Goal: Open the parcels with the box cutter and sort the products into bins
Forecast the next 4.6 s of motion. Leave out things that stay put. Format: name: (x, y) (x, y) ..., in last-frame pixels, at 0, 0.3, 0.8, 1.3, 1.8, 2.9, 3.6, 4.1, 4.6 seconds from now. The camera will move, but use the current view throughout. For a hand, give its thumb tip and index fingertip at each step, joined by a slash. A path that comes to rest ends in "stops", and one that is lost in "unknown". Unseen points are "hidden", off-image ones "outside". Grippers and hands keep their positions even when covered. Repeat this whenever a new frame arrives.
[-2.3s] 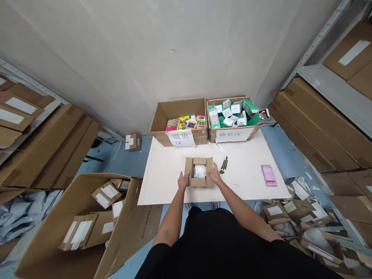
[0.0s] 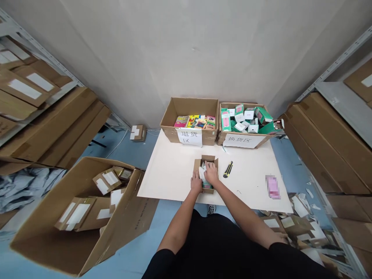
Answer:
brown cardboard parcel with white padding: (206, 174) (208, 174) (206, 174) (202, 171) (182, 171) stops
green and white product box: (206, 177) (207, 175) (207, 173) (213, 159) (209, 171) (209, 173) (207, 175) (207, 175) (210, 174)
white tumbler cup: hidden hidden hidden hidden hidden hidden (207, 173) (207, 172) (217, 156)
left hand: (204, 192)/(202, 181) (203, 193)/(201, 181) (203, 192)/(202, 186) (197, 186)/(196, 182) (177, 185)/(178, 180) (204, 167)/(198, 160) (206, 181)/(207, 167) (206, 181)/(207, 168) (210, 181)/(207, 164)
right hand: (207, 171)/(206, 162) (203, 171)/(206, 169) (205, 172)/(204, 165) (213, 159)/(211, 149) (207, 174)/(206, 165) (211, 174)/(212, 174) (211, 174)/(209, 170) (205, 178)/(208, 172) (218, 148)/(221, 143)

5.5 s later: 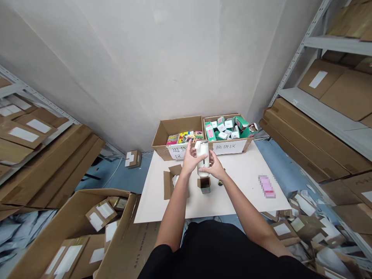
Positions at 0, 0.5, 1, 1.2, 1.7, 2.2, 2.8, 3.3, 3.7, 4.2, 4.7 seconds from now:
white tumbler cup: (203, 158) (204, 156) (203, 153) (203, 155) (202, 156) (204, 158) (201, 170) (203, 176) (206, 182) hidden hidden
left hand: (206, 155)/(189, 138) (206, 150)/(190, 136) (206, 150)/(190, 135) (204, 149)/(190, 135) (204, 151)/(190, 139) (203, 152)/(190, 140) (204, 165)/(196, 156) (205, 178)/(201, 168) (207, 188)/(206, 176) (204, 180)/(203, 175) (202, 186)/(203, 180)
right hand: (200, 170)/(206, 148) (202, 169)/(207, 147) (201, 168)/(213, 145) (202, 168)/(212, 145) (200, 169)/(211, 147) (203, 169)/(213, 149) (208, 177)/(210, 168) (209, 180)/(210, 185) (209, 179)/(210, 183) (207, 184)/(205, 180) (209, 183)/(209, 180)

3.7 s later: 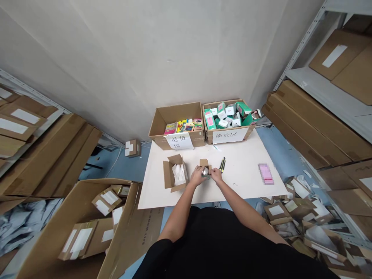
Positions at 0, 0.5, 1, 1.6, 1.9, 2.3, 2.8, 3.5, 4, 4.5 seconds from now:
brown cardboard parcel with white padding: (176, 173) (176, 173) (176, 173) (176, 173) (176, 173) (176, 173) (176, 173) (176, 173) (176, 174) (177, 162)
green and white product box: (205, 171) (204, 170) (204, 171) (204, 171) (207, 164) (215, 129) (219, 120) stops
left hand: (207, 177)/(205, 166) (204, 170)/(203, 165) (202, 175)/(202, 169) (204, 171)/(202, 168) (205, 160)/(203, 158) (212, 129)/(209, 122) (210, 130)/(207, 122) (179, 164)/(178, 157) (180, 192)/(180, 185) (179, 176)/(182, 177)
right hand: (209, 168)/(210, 173) (206, 174)/(205, 169) (209, 173)/(208, 170) (208, 172)/(209, 168) (209, 160)/(210, 161) (219, 128)/(218, 124) (219, 128)/(222, 121) (185, 161)/(182, 156) (185, 190)/(182, 184) (187, 175)/(186, 177)

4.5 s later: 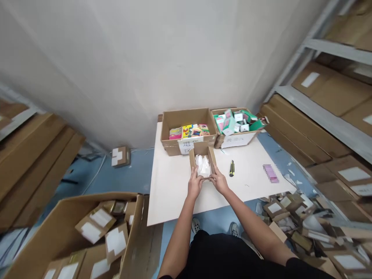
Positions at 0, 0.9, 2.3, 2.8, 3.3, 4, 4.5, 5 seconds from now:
brown cardboard parcel with white padding: (203, 164) outside hidden hidden hidden hidden hidden hidden
taped cardboard parcel with white label: (63, 269) (63, 269) (63, 269) (63, 269) (63, 269) (63, 269) outside outside
left hand: (202, 179)/(205, 180) outside (246, 182)/(250, 173) unknown
right hand: (210, 177)/(209, 179) outside (262, 177)/(258, 167) (169, 211)/(161, 199) (82, 263)/(64, 256) (55, 269)/(35, 270) (81, 262)/(72, 260) (73, 268)/(57, 266)

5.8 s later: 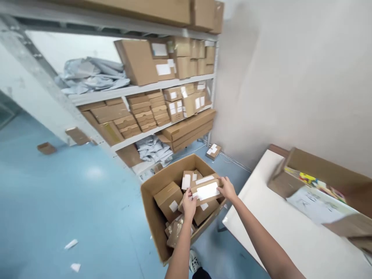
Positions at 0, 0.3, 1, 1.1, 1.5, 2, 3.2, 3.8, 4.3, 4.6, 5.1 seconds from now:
yellow and black box cutter: outside outside outside outside outside outside (334, 245) (339, 258) (352, 278) (359, 265) (335, 246)
taped cardboard parcel with white label: (206, 190) (270, 207) (316, 253) (319, 253) (330, 256) (326, 259) (332, 265) (333, 264) (333, 263) (336, 266) (333, 265)
left hand: (195, 198)/(191, 188) (254, 205)/(252, 193) (295, 234)/(295, 222) (296, 231)/(298, 222) (324, 251)/(329, 239) (317, 255)/(323, 237) (331, 269)/(325, 239) (327, 267)/(327, 242) (328, 266)/(332, 243) (331, 269)/(333, 251) (332, 269)/(332, 251)
right hand: (219, 189)/(217, 180) (293, 218)/(292, 206) (330, 275)/(340, 265) (330, 272)/(343, 267) (336, 268)/outside outside (343, 255)/(337, 244) (346, 270)/(343, 257) outside/(360, 275) (366, 272)/(365, 260) (342, 254)/(340, 244)

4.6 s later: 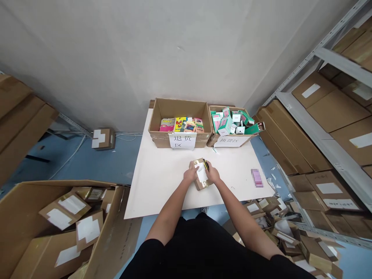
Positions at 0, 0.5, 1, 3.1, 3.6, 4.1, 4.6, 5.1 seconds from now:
yellow and black box cutter: (206, 166) (198, 163) (199, 166) (221, 166) (222, 174) (223, 177) (218, 176) (222, 162)
taped cardboard parcel with white label: (201, 174) (200, 175) (200, 175) (206, 168) (202, 168) (202, 169) (206, 169) (211, 174)
left hand: (198, 180)/(199, 167) (199, 179)/(198, 167) (198, 179)/(198, 167) (198, 174)/(193, 165) (209, 176)/(208, 166) (208, 175)/(207, 167) (201, 169)/(200, 162) (202, 178)/(206, 168)
right hand: (207, 170)/(207, 162) (199, 168)/(199, 161) (200, 171)/(199, 163) (219, 163)/(220, 164) (219, 169)/(221, 173) (218, 171)/(222, 177) (215, 172)/(218, 176) (217, 164)/(220, 165)

